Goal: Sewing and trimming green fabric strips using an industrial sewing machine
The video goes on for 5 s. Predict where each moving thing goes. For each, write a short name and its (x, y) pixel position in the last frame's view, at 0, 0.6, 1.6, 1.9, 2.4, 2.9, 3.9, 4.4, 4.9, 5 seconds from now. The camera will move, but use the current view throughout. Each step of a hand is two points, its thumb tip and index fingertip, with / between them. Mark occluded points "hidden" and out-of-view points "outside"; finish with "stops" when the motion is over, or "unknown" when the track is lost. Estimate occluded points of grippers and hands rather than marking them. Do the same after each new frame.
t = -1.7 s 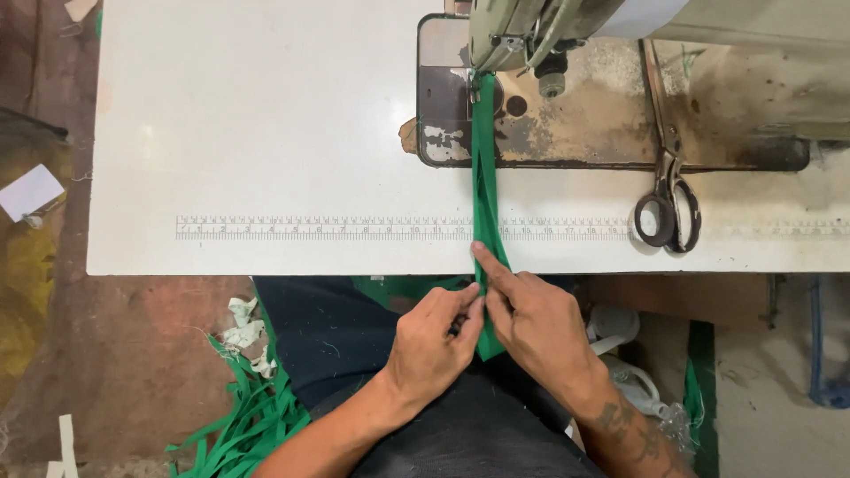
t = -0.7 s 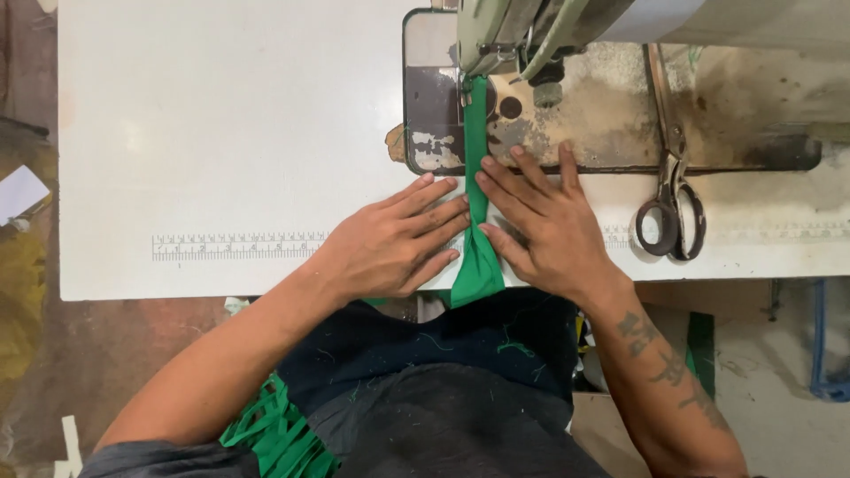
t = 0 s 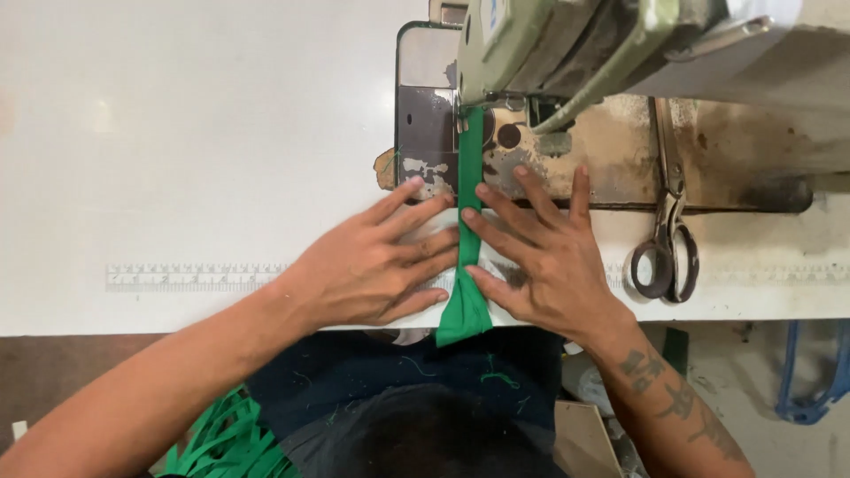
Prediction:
long green fabric strip: (469, 228) (473, 220) (473, 260) (476, 267) (474, 236) (475, 230) (470, 224) (482, 282) (474, 266) (472, 265)
left hand: (449, 304)/(462, 252) (451, 232)/(466, 190) (471, 356)/(470, 330) (461, 290)/(470, 246) (452, 303)/(470, 259) (447, 306)/(466, 259) (466, 240)/(467, 195) (455, 371)/(440, 357) (472, 358)/(470, 333) (470, 356)/(470, 334)
right hand: (465, 266)/(464, 211) (493, 215)/(488, 169) (480, 337)/(466, 292) (478, 338)/(466, 287) (478, 256)/(477, 194) (465, 281)/(468, 202) (476, 215)/(468, 145) (501, 341)/(512, 299) (484, 352)/(466, 294) (484, 349)/(465, 290)

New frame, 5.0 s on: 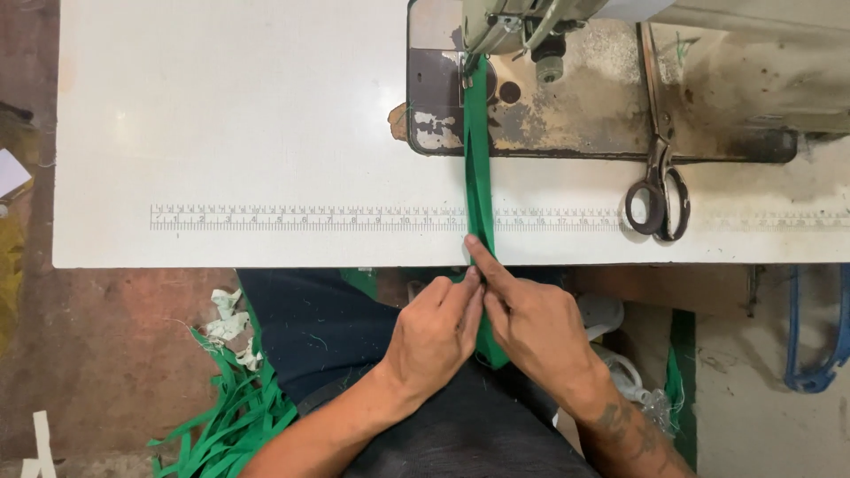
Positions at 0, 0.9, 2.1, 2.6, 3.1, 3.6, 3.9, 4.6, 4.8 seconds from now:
long green fabric strip: (479, 208) (477, 192) (478, 165) (482, 200) (466, 191) stops
large metal scissors: (659, 155) (659, 155) (659, 155) (659, 155) (656, 158) (551, 360) (511, 346) (527, 396) (508, 369)
left hand: (479, 292)/(478, 270) (459, 231)/(474, 194) (446, 170)/(464, 145) (453, 246)/(448, 242) (427, 211)/(415, 154) (403, 202)/(400, 202) (417, 210)/(409, 183) (416, 236)/(406, 236) (414, 242)/(399, 248)
right hand: (492, 293)/(473, 237) (476, 202)/(477, 139) (480, 160)/(476, 94) (503, 244)/(532, 214) (644, 211)/(672, 176) (652, 436)/(562, 359) (589, 395)/(519, 337) (634, 437)/(541, 393) (605, 404)/(518, 363)

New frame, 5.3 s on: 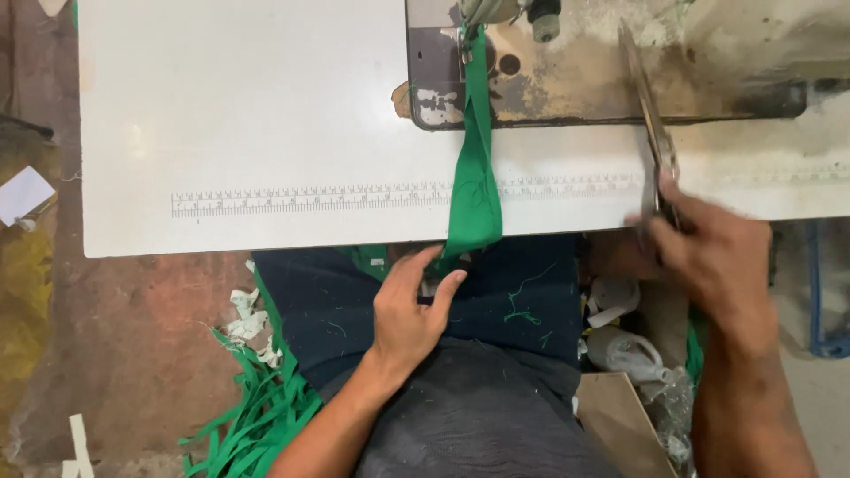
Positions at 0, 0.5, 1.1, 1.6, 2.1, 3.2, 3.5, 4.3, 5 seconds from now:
long green fabric strip: (475, 166) (489, 174) (488, 154) (485, 165) (484, 154) (479, 131) (480, 143) (474, 161) (474, 161)
large metal scissors: (661, 153) (648, 115) (648, 115) (648, 115) (648, 115) (648, 115) (648, 115) (643, 111) (560, 363)
left hand: (459, 275)/(439, 250) (487, 261)/(469, 229) (493, 270)/(494, 253) (465, 201)/(481, 168) (462, 218)/(484, 168) (454, 161)/(474, 124) (454, 143)/(474, 107) (438, 220)/(430, 229) (407, 203)/(406, 210)
right hand: (633, 223)/(647, 224) (500, 210)/(525, 211) (500, 232)/(481, 198) (489, 252)/(466, 204) (485, 177)/(481, 115) (471, 151)/(468, 70) (475, 125)/(475, 62) (645, 183)/(680, 150) (670, 402)/(573, 358)

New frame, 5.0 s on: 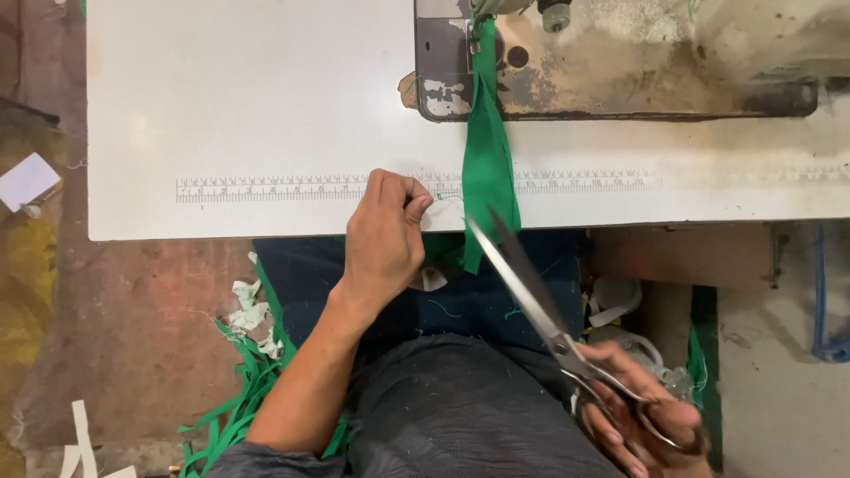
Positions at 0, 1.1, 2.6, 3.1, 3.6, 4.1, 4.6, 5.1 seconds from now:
long green fabric strip: (487, 157) (497, 168) (503, 162) (501, 144) (497, 126) (493, 120) (501, 164) (500, 164)
large metal scissors: (571, 358) (663, 103) stops
left hand: (420, 194)/(419, 202) (490, 254)/(483, 251) (478, 210)/(495, 166) (471, 204)/(494, 164) (467, 180)/(487, 150) (462, 141)/(479, 113) (498, 227)/(479, 215) (499, 243)/(497, 226)
right hand: (682, 400)/(582, 355) (497, 210)/(520, 191) (535, 286)/(499, 223) (492, 182)/(491, 107) (489, 177)/(482, 105) (501, 127)/(503, 78) (508, 211)/(533, 177) (504, 236)/(483, 198)

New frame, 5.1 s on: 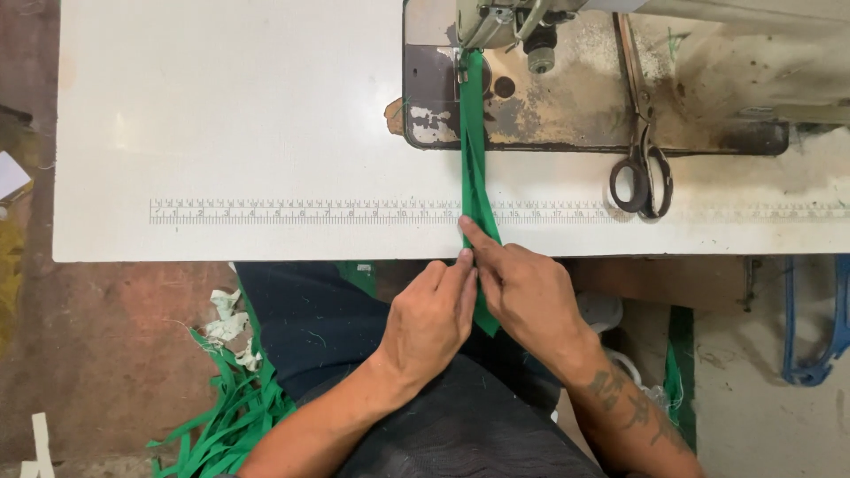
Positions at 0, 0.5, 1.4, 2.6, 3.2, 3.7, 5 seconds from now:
long green fabric strip: (475, 197) (478, 196) (476, 183) (469, 167) (474, 183) (473, 182) (473, 164)
left hand: (475, 274)/(473, 256) (462, 206)/(470, 177) (463, 230)/(474, 172) (458, 169)/(469, 127) (462, 222)/(436, 188) (468, 239)/(473, 215) (449, 198)/(466, 163)
right hand: (481, 264)/(460, 226) (488, 264)/(465, 231) (459, 201)/(472, 126) (473, 214)/(483, 202) (495, 202)/(501, 185) (486, 215)/(472, 171) (471, 186)/(469, 115)

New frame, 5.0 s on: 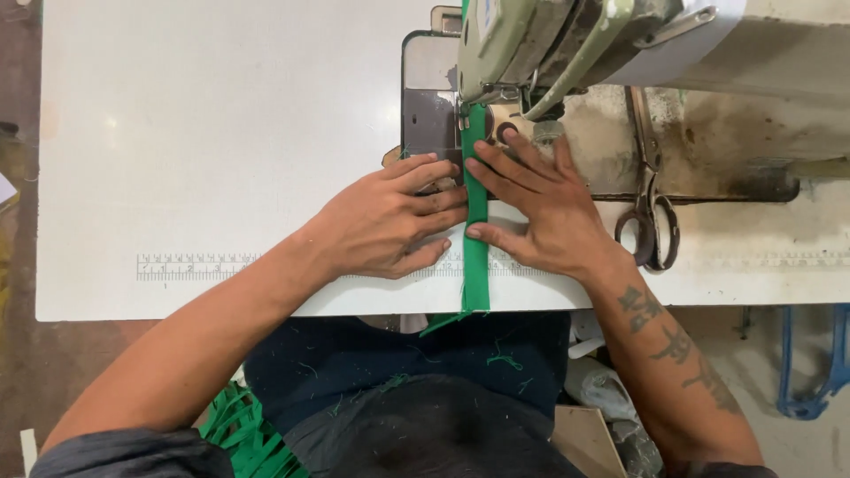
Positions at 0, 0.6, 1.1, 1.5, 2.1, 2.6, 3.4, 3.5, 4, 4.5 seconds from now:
left hand: (450, 249)/(468, 211) (441, 225)/(464, 191) (448, 253)/(470, 215) (430, 228)/(443, 208) (464, 239)/(445, 229) (461, 240)/(458, 233) (453, 277)/(465, 242) (447, 279)/(466, 244) (455, 289)/(472, 247) (450, 296)/(470, 248)
right hand: (472, 232)/(472, 163) (464, 219)/(466, 149) (468, 237)/(489, 220) (453, 239)/(491, 228) (492, 229)/(498, 223) (495, 228)/(499, 222) (490, 232)/(492, 213) (490, 231)/(490, 210) (473, 229)/(471, 195) (466, 237)/(462, 200)

